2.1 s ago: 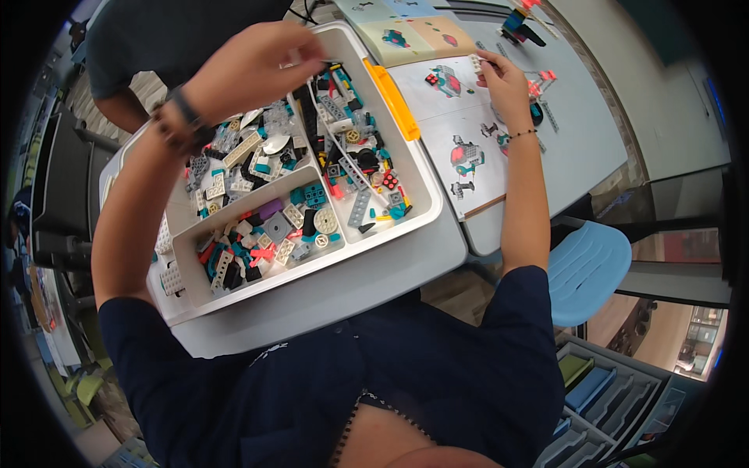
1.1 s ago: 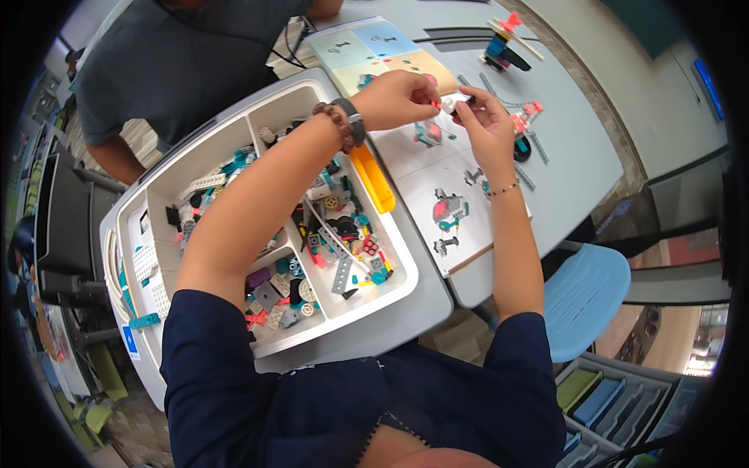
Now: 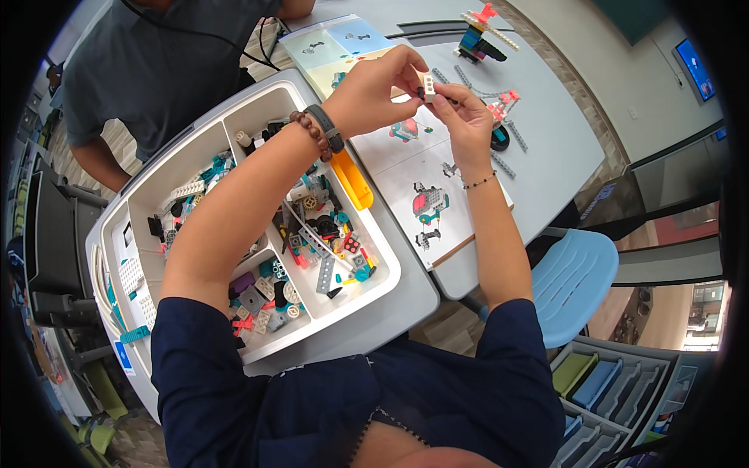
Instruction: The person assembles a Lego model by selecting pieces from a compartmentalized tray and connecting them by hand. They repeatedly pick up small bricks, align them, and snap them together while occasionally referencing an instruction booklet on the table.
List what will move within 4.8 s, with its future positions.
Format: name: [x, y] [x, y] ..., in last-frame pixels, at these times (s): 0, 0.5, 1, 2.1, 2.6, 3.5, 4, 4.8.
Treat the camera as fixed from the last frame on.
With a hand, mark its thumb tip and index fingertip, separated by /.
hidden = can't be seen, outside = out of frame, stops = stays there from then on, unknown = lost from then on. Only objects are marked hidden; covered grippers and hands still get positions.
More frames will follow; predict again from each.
white and black Lego assembly: [431, 88] [430, 90] [432, 93] [422, 90] [435, 92] [382, 55] [377, 43] [412, 37]
left hand: [419, 102]/[420, 74] [418, 98]/[420, 71] [420, 95]/[421, 64] [420, 96]/[418, 81] [390, 148]/[391, 121] [112, 375]/[110, 366] [121, 380]/[118, 372] [121, 377]/[119, 369]
right hand: [437, 99]/[436, 88] [437, 100]/[434, 90] [441, 97]/[435, 88] [432, 99]/[427, 95] [439, 100]/[440, 87] [383, 54]/[381, 47] [377, 43]/[377, 36] [416, 39]/[418, 36]

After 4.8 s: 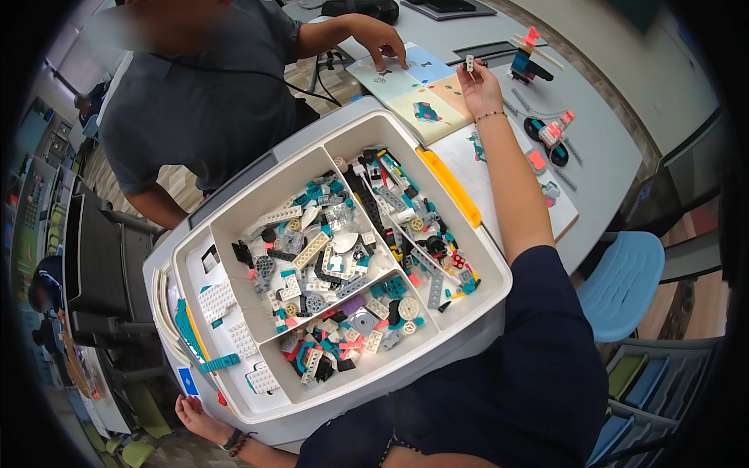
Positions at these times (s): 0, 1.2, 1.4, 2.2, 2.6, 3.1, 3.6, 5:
white and black Lego assembly: [472, 64] [656, 180] [609, 195] [593, 198] [592, 198] [592, 199] [594, 205] [450, 91]
right hand: [476, 66]/[477, 63] [663, 181]/[667, 165] [610, 194]/[613, 187] [598, 200]/[600, 195] [597, 199]/[598, 195] [598, 199]/[599, 193] [598, 204]/[600, 196] [458, 92]/[443, 76]

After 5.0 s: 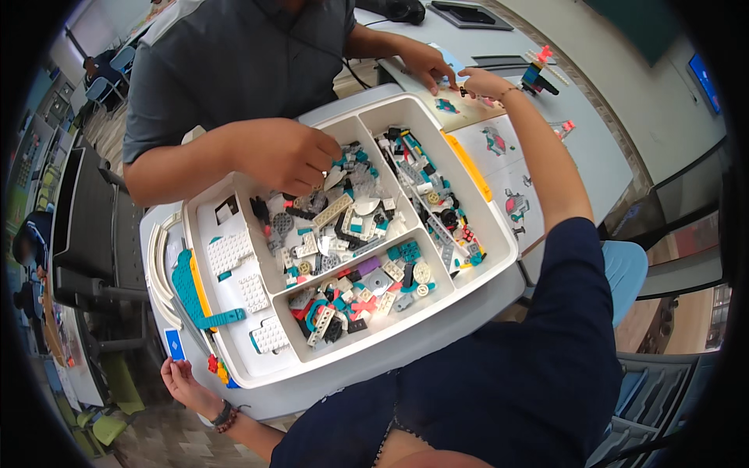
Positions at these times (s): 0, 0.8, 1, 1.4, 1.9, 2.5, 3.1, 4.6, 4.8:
white and black Lego assembly: [465, 91] [449, 68] [473, 60] [453, 86] [437, 87] [521, 125] [519, 171] stops
right hand: [472, 92]/[459, 77] [460, 69]/[445, 55] [481, 65]/[466, 49] [458, 87]/[448, 72] [442, 90]/[424, 80] [519, 136]/[513, 124] [518, 174]/[520, 167] [539, 173]/[539, 159] [537, 176]/[537, 163]

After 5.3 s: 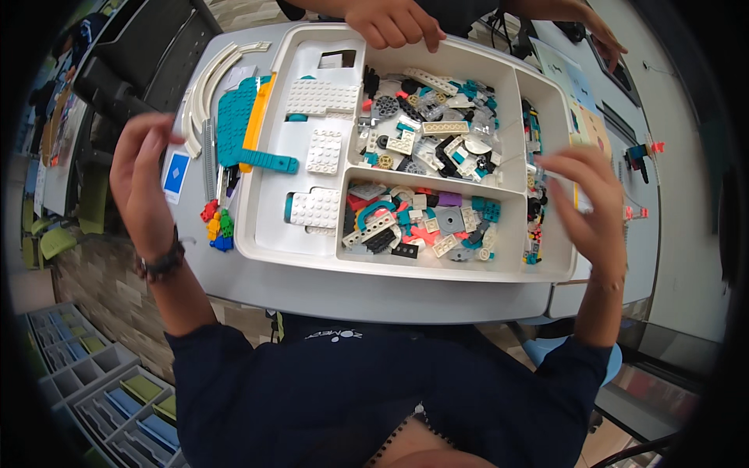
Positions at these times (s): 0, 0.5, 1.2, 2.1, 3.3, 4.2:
small teal Lego beam: hidden hidden hidden hidden [335, 243] [522, 235]
left hand: [152, 138]/[168, 118] [159, 63]/[206, 31] [205, 60]/[242, 45] [310, 145]/[320, 132] [328, 246]/[342, 224] [514, 247]/[512, 202]
right hand: [556, 184]/[550, 163] [421, 127]/[408, 119] [423, 138]/[409, 131] [412, 148]/[414, 144] [543, 128]/[543, 127] [561, 239]/[567, 213]

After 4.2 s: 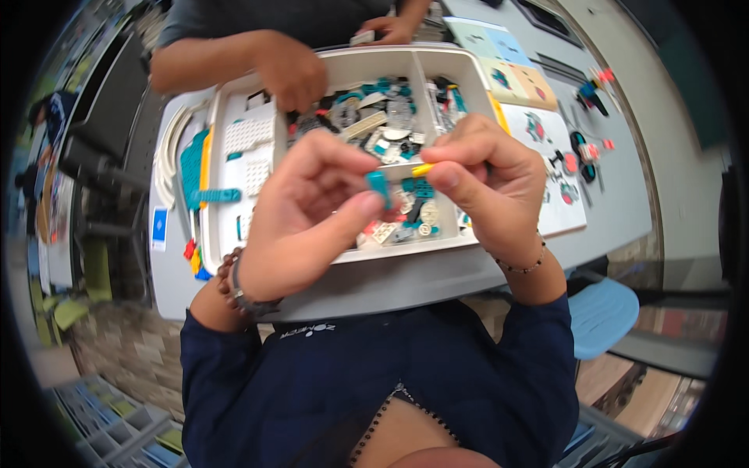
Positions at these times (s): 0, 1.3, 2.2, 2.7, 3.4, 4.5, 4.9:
small teal Lego beam: [379, 190] [377, 193] [343, 167] [373, 198] [364, 193] [423, 197] [571, 184]
yellow Lego axle pin: [423, 171] [390, 189] [345, 180] hidden hidden hidden hidden
yellow Lego axle pin: hidden hidden hidden [385, 184] [373, 187] [442, 204] hidden
left hand: [371, 201]/[363, 166] [354, 199]/[365, 182] [325, 171]/[324, 121] [354, 220]/[327, 115] [348, 208]/[324, 129] [376, 236]/[399, 202] [312, 229]/[305, 162]
right hand: [425, 180]/[423, 155] [402, 177]/[399, 160] [453, 76]/[449, 73] [376, 203]/[370, 176] [369, 198]/[366, 178] [465, 188]/[469, 188] [577, 180]/[576, 185]

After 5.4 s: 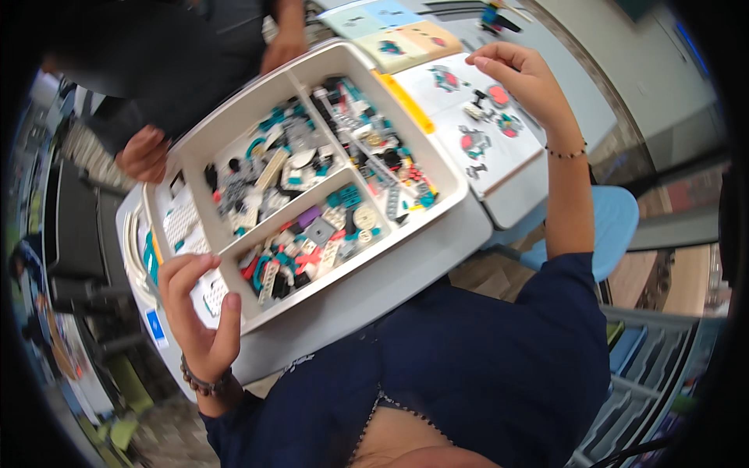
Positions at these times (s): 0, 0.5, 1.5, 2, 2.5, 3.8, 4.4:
yellow Lego axle pin: hidden hidden hidden [450, 138] [523, 214] [526, 181] [283, 141]
left hand: [227, 296]/[206, 261] [203, 337]/[187, 319] [211, 328]/[195, 309] [221, 290]/[215, 266] [389, 162]/[394, 158] [389, 147]/[383, 140] [228, 272]/[232, 263]
right hand: [475, 66]/[472, 67] [358, 89]/[355, 86] [413, 157]/[416, 157] [457, 148]/[458, 143] [526, 216]/[517, 216] [529, 183]/[515, 177] [296, 126]/[280, 150]

